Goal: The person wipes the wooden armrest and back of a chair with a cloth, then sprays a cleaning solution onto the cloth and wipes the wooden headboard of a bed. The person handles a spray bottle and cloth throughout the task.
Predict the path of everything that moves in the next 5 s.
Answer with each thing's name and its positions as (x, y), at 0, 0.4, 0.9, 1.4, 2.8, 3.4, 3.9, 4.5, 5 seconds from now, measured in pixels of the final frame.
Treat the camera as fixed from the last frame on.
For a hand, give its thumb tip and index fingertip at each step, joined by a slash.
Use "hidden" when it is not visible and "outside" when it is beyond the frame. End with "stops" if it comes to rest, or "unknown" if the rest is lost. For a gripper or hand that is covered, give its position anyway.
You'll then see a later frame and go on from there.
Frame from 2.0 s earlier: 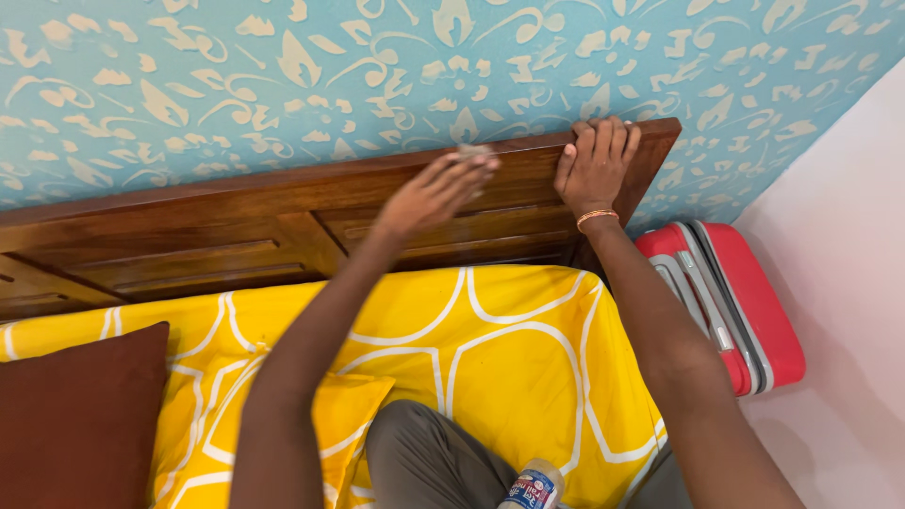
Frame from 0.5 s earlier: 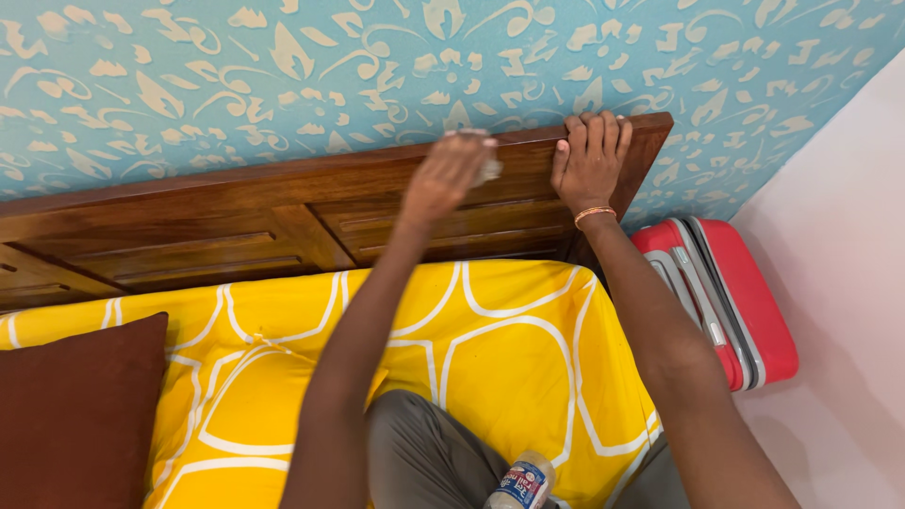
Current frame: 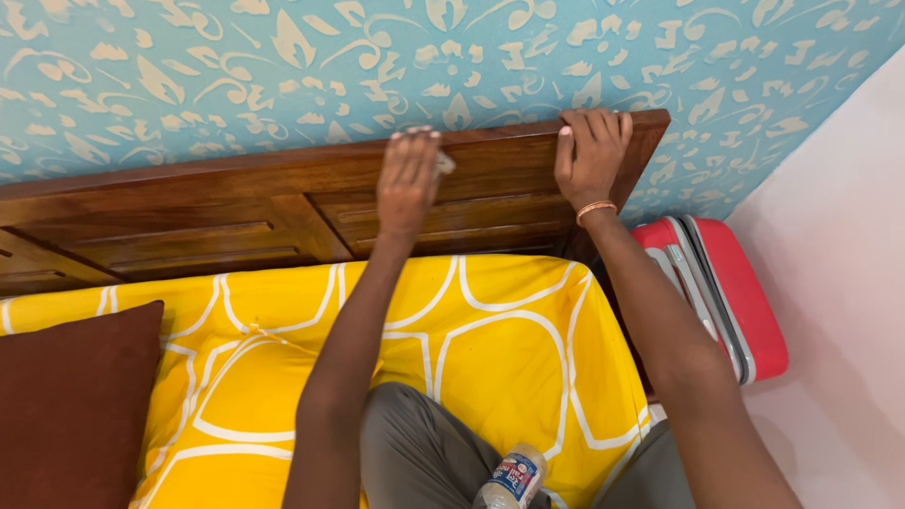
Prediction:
small grey cloth: (438, 160) (532, 133) (473, 202) (504, 217) (546, 194) (495, 185) (513, 179) (465, 210) (486, 154)
left hand: (434, 158)/(435, 130) (521, 171)/(548, 146) (462, 227)/(492, 201) (490, 213)/(494, 205) (442, 228)/(430, 217) stops
right hand: (566, 130)/(565, 117) (562, 130)/(555, 113) (555, 141)/(552, 112) (512, 221)/(522, 194) (550, 204)/(550, 187) (504, 195)/(502, 197) (514, 189)/(510, 177) (470, 217)/(460, 211) (495, 166)/(493, 145)

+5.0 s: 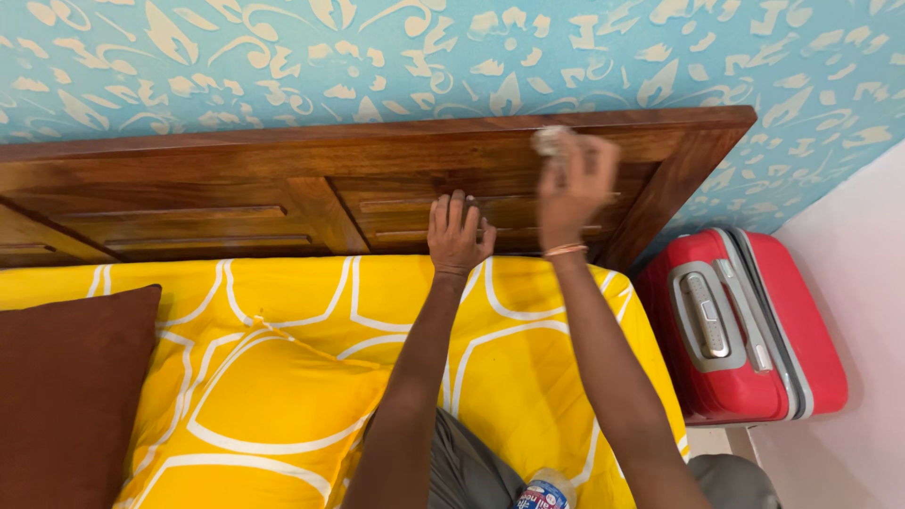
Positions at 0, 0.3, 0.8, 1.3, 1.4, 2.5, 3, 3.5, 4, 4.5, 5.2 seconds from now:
small grey cloth: (552, 143) (458, 179) (645, 147) (479, 124) (540, 122) (668, 148) (536, 189) (558, 154) (510, 193) (516, 156) (578, 134)
left hand: (481, 221)/(472, 205) (492, 224)/(474, 198) (481, 218)/(476, 205) (486, 220)/(477, 201) (482, 219)/(476, 200) (479, 222)/(474, 206) (479, 222)/(473, 206) (486, 218)/(478, 204) (494, 210)/(502, 187) (501, 169)/(504, 151) (551, 160)/(559, 137)
right hand: (559, 158)/(562, 134) (465, 191)/(456, 178) (652, 149)/(671, 124) (494, 131)/(477, 113) (555, 134)/(541, 112) (665, 168)/(660, 137) (534, 205)/(520, 188) (565, 171)/(557, 157) (521, 213)/(504, 198) (524, 180)/(514, 161) (590, 165)/(579, 141)

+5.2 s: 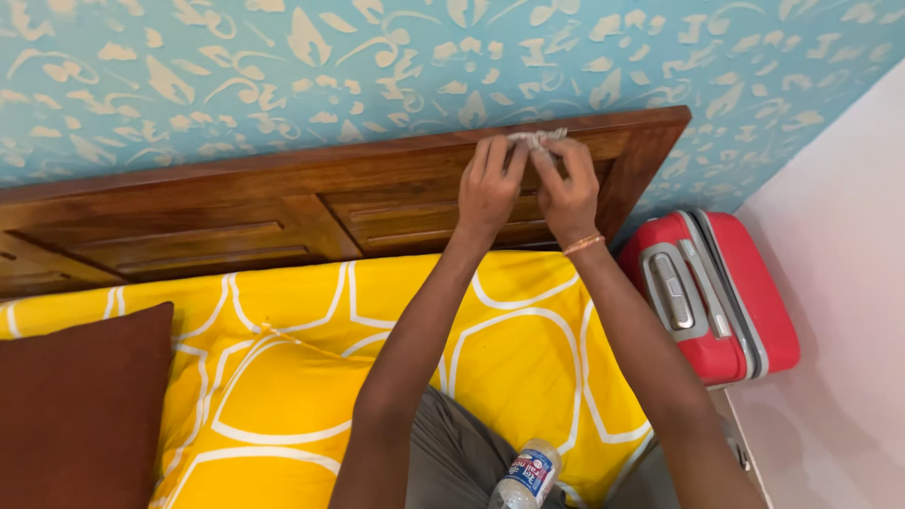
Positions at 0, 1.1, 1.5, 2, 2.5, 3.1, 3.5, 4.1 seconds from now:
small grey cloth: (536, 140) (602, 132) (577, 182) (620, 153) (625, 178) (658, 136) (624, 211) (515, 226)
left hand: (515, 165)/(519, 144) (572, 154)/(578, 132) (559, 202)/(563, 191) (592, 177)/(601, 157) (603, 197)/(610, 185) (635, 157)/(639, 140) (605, 226)/(605, 217) (503, 244)/(503, 232)
right hand: (549, 168)/(535, 146) (606, 156)/(596, 133) (584, 207)/(578, 190) (630, 182)/(622, 159) (629, 203)/(626, 183) (657, 150)/(660, 135) (620, 225)/(622, 217) (520, 249)/(516, 235)

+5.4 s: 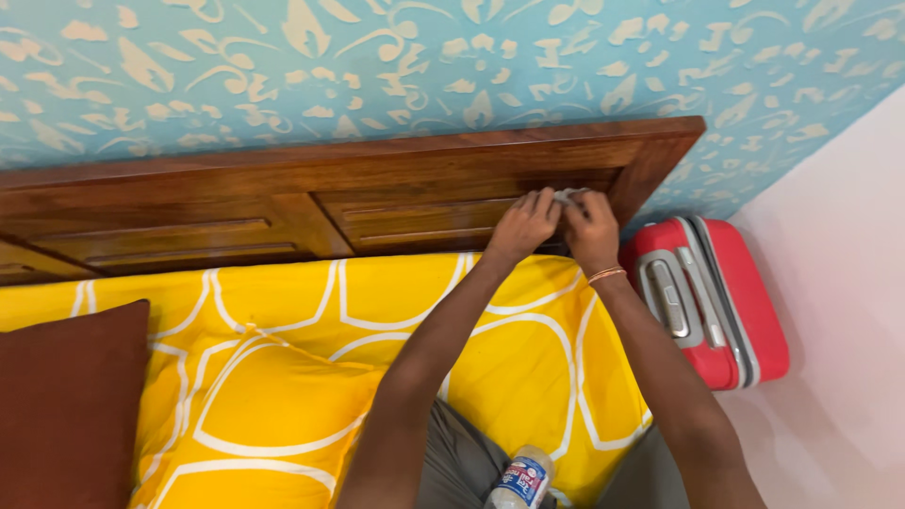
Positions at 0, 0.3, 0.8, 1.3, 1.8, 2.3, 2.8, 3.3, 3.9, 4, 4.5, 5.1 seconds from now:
small grey cloth: (567, 197) (623, 167) (516, 144) (626, 125) (576, 115) (579, 117) (666, 107) (520, 123) (640, 115) (602, 122) (489, 183) (452, 178)
left hand: (547, 214)/(549, 204) (567, 167)/(578, 150) (500, 136)/(493, 119) (496, 130)/(490, 117) (498, 133)/(491, 115) (494, 136)/(488, 117) (510, 157)/(486, 115) (511, 168)/(490, 119) (515, 162)/(492, 117) (518, 161)/(492, 118) (486, 172)/(500, 126) (449, 142)/(469, 113)
right hand: (572, 219)/(565, 204) (635, 186)/(644, 157) (513, 148)/(505, 135) (627, 134)/(635, 106) (574, 118)/(574, 112) (568, 128)/(576, 103) (650, 145)/(646, 109) (523, 155)/(509, 128) (649, 126)/(647, 101) (607, 133)/(605, 104) (532, 142)/(533, 96) (472, 185)/(482, 160)

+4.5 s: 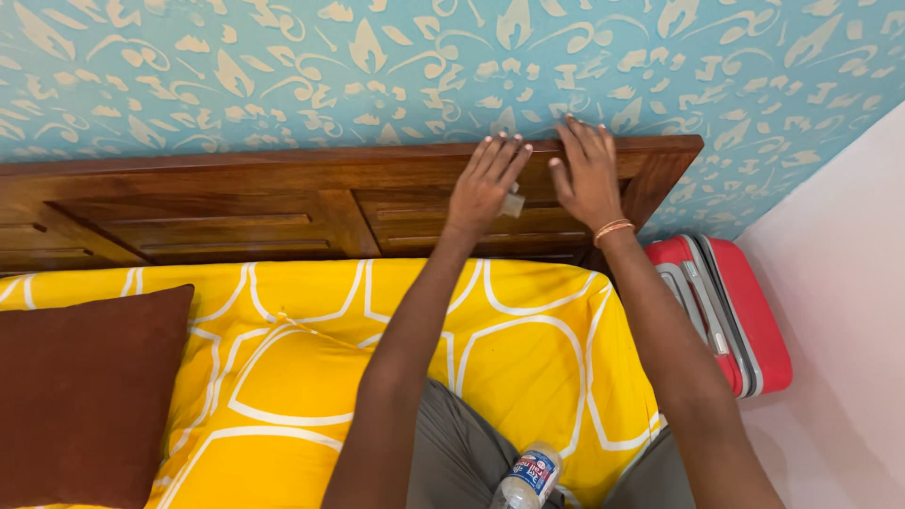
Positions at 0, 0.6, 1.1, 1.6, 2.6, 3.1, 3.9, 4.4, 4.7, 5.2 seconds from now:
small grey cloth: (511, 202) (475, 196) (495, 210) (491, 363) (463, 379) (464, 387) (556, 246) (649, 173) (673, 114) (664, 98)
clear spray bottle with red and white nozzle: (527, 479) (527, 479) (527, 479) (527, 479) (565, 451) (580, 413) (707, 303) (782, 207) (817, 147) (779, 140)
left hand: (509, 191)/(524, 148) (473, 161)/(494, 135) (504, 201)/(489, 169) (491, 360)/(492, 346) (461, 376)/(465, 361) (460, 385)/(463, 371) (561, 253)/(562, 247) (653, 175)/(652, 176) (676, 115)/(677, 115) (668, 97)/(670, 98)
right hand: (554, 165)/(557, 121) (493, 204)/(504, 180) (498, 240)/(497, 217) (554, 438)/(535, 395) (562, 490)/(562, 454) (572, 453)/(573, 403) (710, 342)/(715, 279) (808, 232)/(802, 156) (842, 168)/(834, 97) (799, 154)/(799, 77)

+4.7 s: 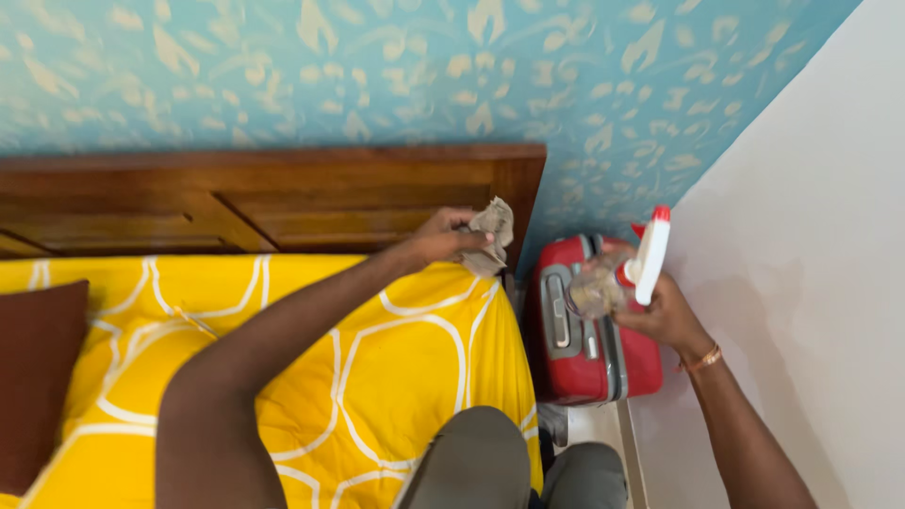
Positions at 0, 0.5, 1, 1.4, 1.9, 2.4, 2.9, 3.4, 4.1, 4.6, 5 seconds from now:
small grey cloth: (489, 236) (467, 230) (274, 295) (157, 356) (151, 289) (153, 281) (131, 290) (103, 292) (108, 279) (174, 295) (119, 293)
clear spray bottle with red and white nozzle: (611, 280) (567, 278) (354, 323) (230, 383) (172, 350) (145, 345) (152, 345) (117, 341) (163, 319) (196, 356) (183, 381)
left hand: (489, 239)/(496, 235) (465, 232)/(476, 228) (268, 297)/(285, 292) (150, 355)/(169, 352) (142, 287)/(158, 279) (147, 279)/(162, 269) (134, 300)/(147, 292) (106, 299)/(120, 294) (101, 284)/(120, 268) (164, 300)/(184, 296) (109, 291)/(130, 286)
right hand: (612, 312)/(602, 251) (563, 304)/(555, 241) (319, 356)/(312, 297) (159, 413)/(188, 350) (104, 365)/(117, 295) (85, 338)/(99, 286) (89, 323)/(105, 301) (41, 328)/(57, 305) (98, 294)/(116, 276) (139, 335)/(155, 319) (129, 361)/(143, 348)

